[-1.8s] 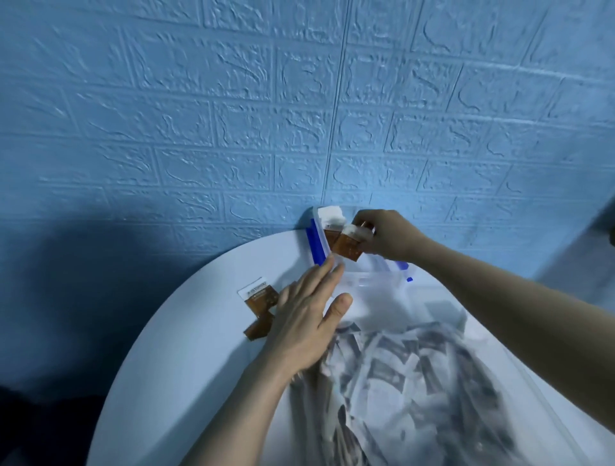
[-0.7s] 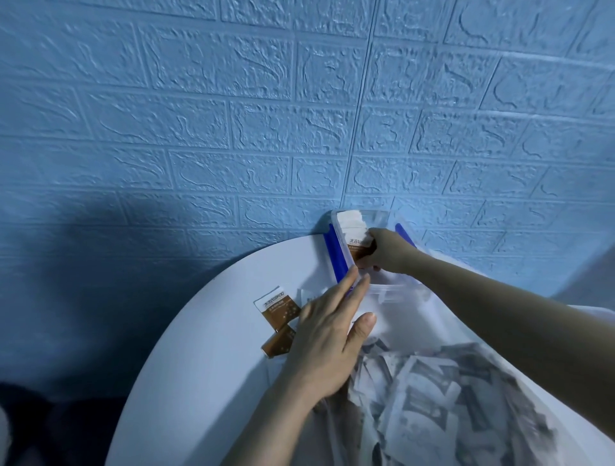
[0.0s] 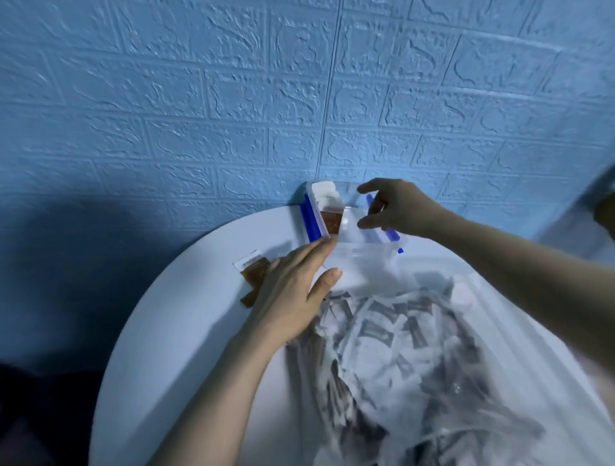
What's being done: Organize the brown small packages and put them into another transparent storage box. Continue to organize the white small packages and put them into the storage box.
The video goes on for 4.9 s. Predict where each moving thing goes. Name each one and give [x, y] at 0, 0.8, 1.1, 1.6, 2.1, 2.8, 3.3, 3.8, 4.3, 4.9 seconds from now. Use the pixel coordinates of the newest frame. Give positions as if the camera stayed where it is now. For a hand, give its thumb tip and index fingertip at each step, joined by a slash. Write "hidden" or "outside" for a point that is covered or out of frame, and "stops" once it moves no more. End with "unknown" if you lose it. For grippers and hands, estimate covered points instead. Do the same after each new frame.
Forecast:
left hand: [340, 268]/[335, 237] outside outside outside outside outside outside outside outside outside
right hand: [359, 225]/[358, 192] outside outside/[475, 446] outside/[484, 444] outside outside outside outside outside outside

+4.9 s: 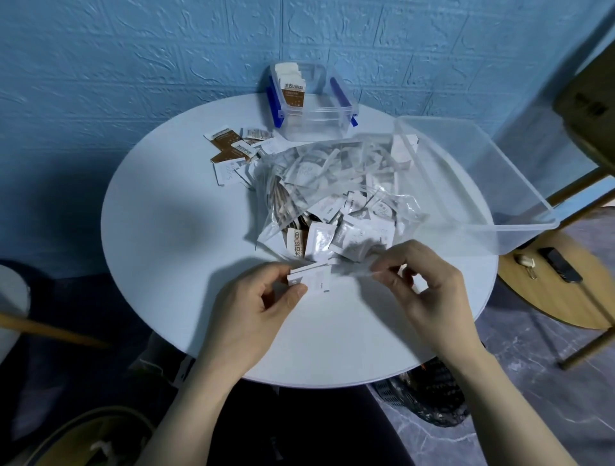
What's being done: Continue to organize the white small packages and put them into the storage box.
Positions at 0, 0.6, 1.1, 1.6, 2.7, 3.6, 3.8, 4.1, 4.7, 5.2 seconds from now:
small white packet: [365, 270] [381, 292] [375, 297] [341, 284] hidden hidden hidden hidden hidden hidden
small white packet: [354, 239] [354, 239] [354, 239] [354, 239] [354, 264] [364, 296] [355, 295] [328, 286] hidden hidden
left hand: [306, 288]/[312, 261] [303, 284]/[311, 255] [303, 289]/[306, 264] [305, 293]/[307, 277] [296, 282]/[294, 264] [300, 285]/[297, 261] [302, 286]/[301, 259] [303, 292]/[305, 263] [305, 290]/[308, 266] [303, 291]/[304, 263]
right hand: [376, 268]/[375, 271] [370, 304]/[388, 271] [371, 306]/[384, 282] [341, 292]/[368, 295] [359, 267]/[365, 264] [351, 303]/[365, 283] [344, 304]/[355, 290] [325, 294]/[334, 283] [364, 255]/[370, 225] [366, 257]/[377, 248]

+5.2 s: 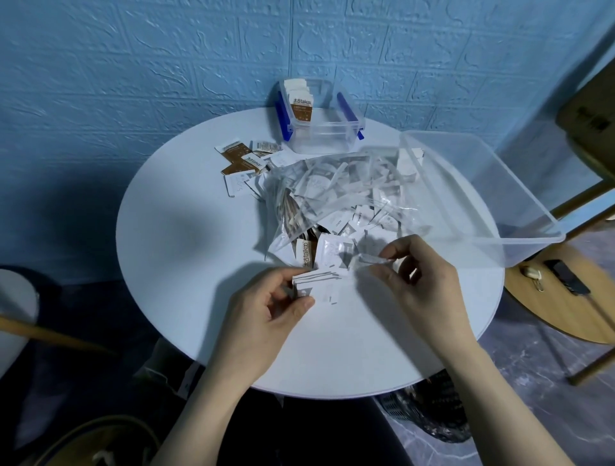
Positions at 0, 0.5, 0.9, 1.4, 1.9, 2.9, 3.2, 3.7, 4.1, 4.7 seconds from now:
stack of white packets: [318, 284] [316, 285] [316, 284] [316, 286] [325, 293] [364, 283] [480, 220] [435, 168] [425, 159] [423, 162]
small white packet: [372, 261] [369, 293] [375, 289] [333, 298] hidden hidden hidden hidden hidden hidden
left hand: [312, 301]/[313, 273] [311, 298]/[310, 270] [312, 298]/[311, 271] [317, 309]/[315, 264] [317, 309]/[323, 275] [358, 304]/[359, 283] [441, 247]/[444, 226] [455, 251]/[453, 220] [453, 254]/[455, 223] [450, 256]/[455, 223]
right hand: [374, 268]/[385, 260] [369, 302]/[382, 285] [361, 299]/[380, 300] [330, 308]/[363, 315] [325, 312]/[331, 285] [361, 300]/[359, 279] [476, 241]/[463, 233] [427, 179]/[430, 169] [414, 175]/[428, 151] [415, 169]/[421, 166]

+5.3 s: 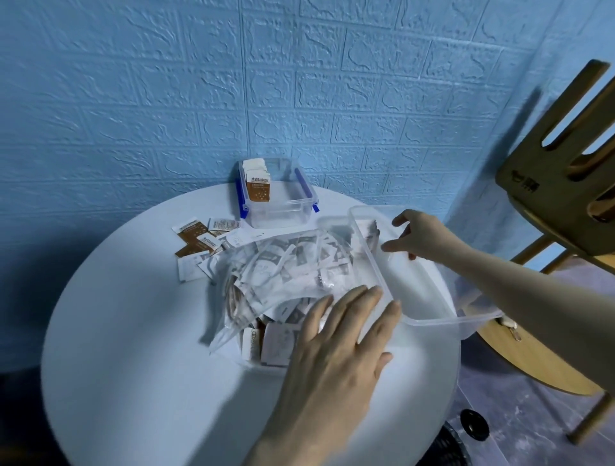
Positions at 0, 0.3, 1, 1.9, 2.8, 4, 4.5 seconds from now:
stack of white packets: hidden hidden [280, 347] [279, 376] [268, 387] [254, 394] [258, 394]
small white packet: hidden hidden hidden [319, 348] [319, 341] [279, 388] hidden
left hand: [384, 349]/[388, 304] [263, 371]/[270, 353] [257, 390]/[262, 375] [273, 399]/[282, 378] [261, 402]/[253, 395] [247, 389]/[249, 381] [252, 408]/[247, 383]
right hand: [381, 247]/[395, 227] [375, 290]/[381, 279] [311, 359]/[328, 319] [270, 408]/[267, 400] [302, 352]/[327, 325] [300, 390]/[313, 406] [303, 369]/[312, 365]

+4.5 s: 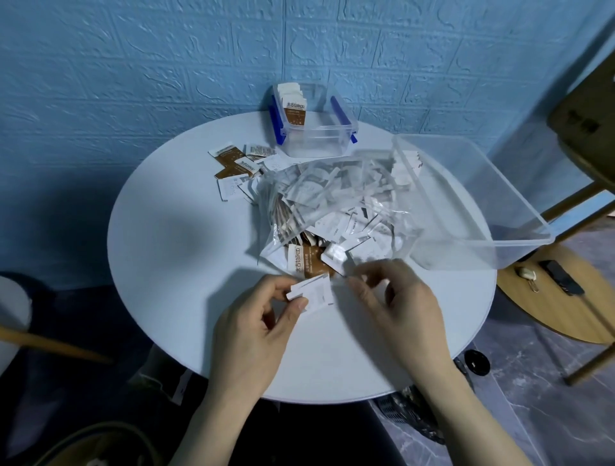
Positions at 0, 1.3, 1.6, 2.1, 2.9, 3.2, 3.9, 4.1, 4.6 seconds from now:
small white packet: [366, 259] [334, 291] [319, 298] hidden hidden hidden hidden hidden hidden
small white packet: hidden [342, 255] [342, 255] [342, 255] [375, 255] [337, 294] hidden hidden hidden
right hand: [349, 278]/[356, 276] [341, 300]/[361, 311] [326, 305]/[343, 312] [333, 275]/[341, 244] [379, 259]/[390, 256] [354, 294]/[352, 282] [361, 271]/[361, 258] [356, 255]/[353, 235] [344, 266]/[364, 254]

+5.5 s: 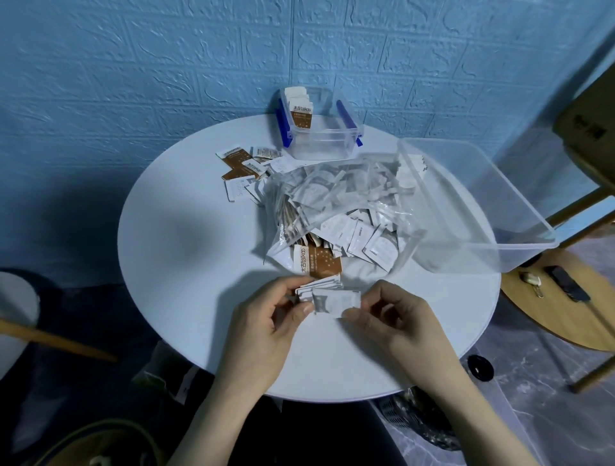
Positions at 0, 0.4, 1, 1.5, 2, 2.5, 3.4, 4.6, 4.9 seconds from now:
stack of white packets: [316, 290] [324, 297] [326, 297] [328, 298] [394, 267] [450, 187] [421, 183] [422, 172] [422, 172]
left hand: [311, 306]/[315, 283] [321, 311]/[323, 280] [319, 311]/[308, 288] [319, 313]/[309, 305] [394, 287]/[381, 281] [440, 261]/[436, 215] [424, 271]/[436, 217] [341, 282]/[345, 264] [326, 298]/[317, 281]
right hand: [344, 314]/[365, 321] [333, 315]/[349, 286] [328, 310]/[340, 301] [324, 311]/[324, 289] [401, 282]/[395, 265] [454, 190]/[462, 187] [419, 200]/[427, 193] [425, 202]/[424, 175] [359, 267]/[358, 238]

